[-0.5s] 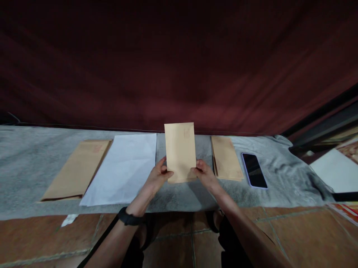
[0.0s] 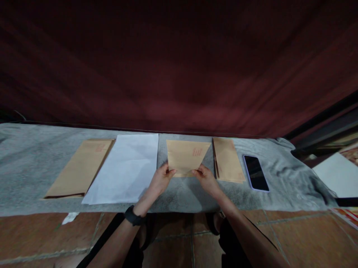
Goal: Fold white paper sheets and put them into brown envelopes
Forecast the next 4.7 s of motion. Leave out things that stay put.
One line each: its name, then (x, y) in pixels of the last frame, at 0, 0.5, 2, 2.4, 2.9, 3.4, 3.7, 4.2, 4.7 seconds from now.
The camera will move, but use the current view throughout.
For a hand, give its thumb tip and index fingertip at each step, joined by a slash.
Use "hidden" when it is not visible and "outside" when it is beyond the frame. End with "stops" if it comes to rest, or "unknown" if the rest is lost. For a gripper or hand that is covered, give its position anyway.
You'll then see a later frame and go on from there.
brown envelope: (185, 158) (184, 163) (182, 167) (184, 163) (183, 164) (181, 165) stops
left hand: (177, 171)/(177, 165) (178, 178)/(172, 162) (190, 158)/(192, 149) (192, 182)/(195, 168) (186, 190)/(193, 184) (179, 194)/(189, 188) (183, 195)/(189, 188) (179, 195)/(189, 188) (178, 194)/(188, 188)
right hand: (192, 171)/(190, 168) (195, 174)/(194, 167) (190, 180)/(184, 174) (197, 172)/(190, 175) (196, 167)/(190, 168) (180, 176)/(174, 167) (177, 168)/(173, 158) (173, 164)/(168, 155) (178, 180)/(171, 174)

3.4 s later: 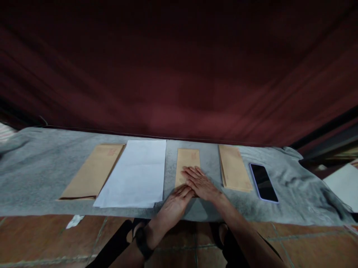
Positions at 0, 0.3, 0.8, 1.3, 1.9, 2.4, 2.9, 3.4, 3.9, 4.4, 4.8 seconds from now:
left hand: (186, 201)/(196, 195) (190, 202)/(196, 195) (186, 201)/(196, 195) (186, 201)/(195, 195) (184, 201)/(195, 195) (187, 198)/(194, 194) (186, 195)/(190, 190) (184, 193)/(190, 187) (177, 193)/(185, 181) (200, 213)/(200, 193) (197, 214)/(191, 189)
right hand: (188, 182)/(181, 173) (184, 174)/(180, 164) (181, 170)/(175, 161) (186, 186)/(178, 180) (192, 170)/(192, 158) (198, 188)/(192, 181) (198, 197)/(194, 193) (195, 197)/(190, 192) (186, 218)/(191, 195) (196, 216)/(197, 195) (198, 214)/(199, 195)

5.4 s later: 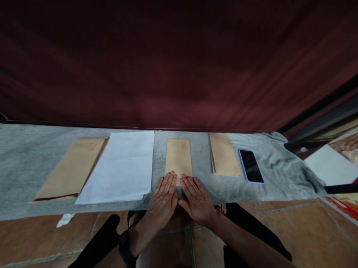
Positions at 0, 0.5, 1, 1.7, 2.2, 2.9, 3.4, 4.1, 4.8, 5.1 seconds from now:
left hand: (173, 194)/(178, 177) (184, 175)/(184, 162) (187, 155)/(186, 145) (188, 178)/(188, 165) (179, 189)/(176, 172) (180, 197)/(183, 180) (179, 199)/(178, 179) (181, 198)/(175, 178) (190, 208)/(186, 185) (191, 210)/(187, 186)
right hand: (180, 201)/(180, 182) (178, 201)/(182, 182) (177, 200)/(182, 180) (179, 199)/(182, 183) (187, 195)/(190, 177) (177, 207)/(180, 186) (182, 204)/(186, 181) (186, 196)/(186, 177) (183, 171)/(182, 159) (182, 160)/(183, 149)

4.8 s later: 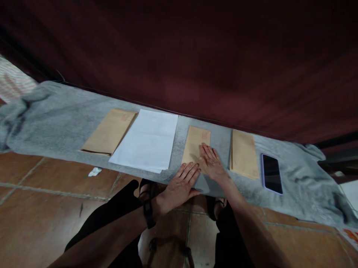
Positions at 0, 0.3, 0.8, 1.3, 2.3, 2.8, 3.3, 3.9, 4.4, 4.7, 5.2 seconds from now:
brown envelope: (196, 148) (196, 150) (195, 149) (196, 148) (196, 150) (196, 148) (198, 149) (197, 149) (198, 147) (204, 144) (207, 147)
left hand: (200, 193)/(201, 172) (201, 195)/(201, 173) (200, 195)/(201, 173) (198, 189)/(197, 171) (198, 191)/(198, 170) (198, 189)/(196, 171) (188, 183)/(196, 168) (186, 170)/(189, 157) (189, 162)/(184, 147) (198, 160)/(197, 153) (203, 167)/(201, 163)
right hand: (200, 158)/(200, 147) (201, 148)/(203, 138) (195, 147)/(198, 135) (191, 165)/(188, 151) (191, 142)/(191, 135) (187, 162)/(186, 148) (187, 185)/(194, 166) (189, 184)/(200, 166) (191, 179)/(198, 163) (205, 170)/(203, 157) (205, 166)/(201, 169)

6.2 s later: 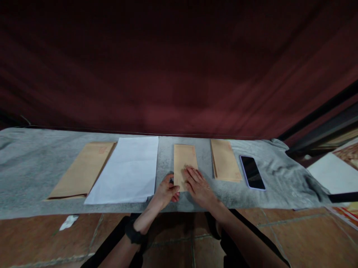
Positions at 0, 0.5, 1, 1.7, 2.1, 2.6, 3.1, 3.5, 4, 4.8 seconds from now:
left hand: (183, 186)/(177, 178) (177, 186)/(174, 175) (195, 204)/(195, 189) (199, 216)/(199, 192) (199, 217)/(199, 191) (197, 216)/(198, 190) (197, 214)/(197, 191) (194, 216)/(194, 194) (181, 198)/(184, 182) (194, 182)/(193, 170)
right hand: (187, 184)/(183, 172) (185, 185)/(181, 173) (187, 181)/(181, 171) (178, 168)/(174, 161) (180, 154)/(178, 147) (177, 163)/(174, 155) (178, 178)/(173, 168) (180, 190)/(173, 182) (184, 190)/(184, 174) (193, 188)/(192, 174)

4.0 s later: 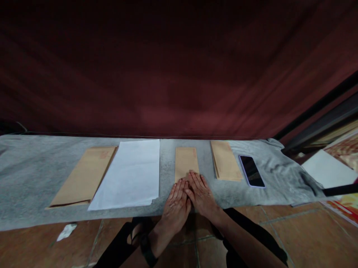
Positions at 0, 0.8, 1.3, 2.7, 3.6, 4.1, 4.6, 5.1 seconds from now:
left hand: (186, 199)/(188, 183) (197, 183)/(195, 171) (195, 160)/(194, 151) (190, 204)/(183, 184) (192, 207)/(194, 190) (192, 208)/(189, 189) (195, 207)/(190, 188) (196, 205)/(194, 188)
right hand: (188, 191)/(188, 175) (196, 189)/(195, 175) (193, 186)/(195, 173) (190, 203)/(193, 184) (196, 203)/(193, 187) (197, 207)/(198, 188) (202, 188)/(200, 180) (202, 180)/(197, 178)

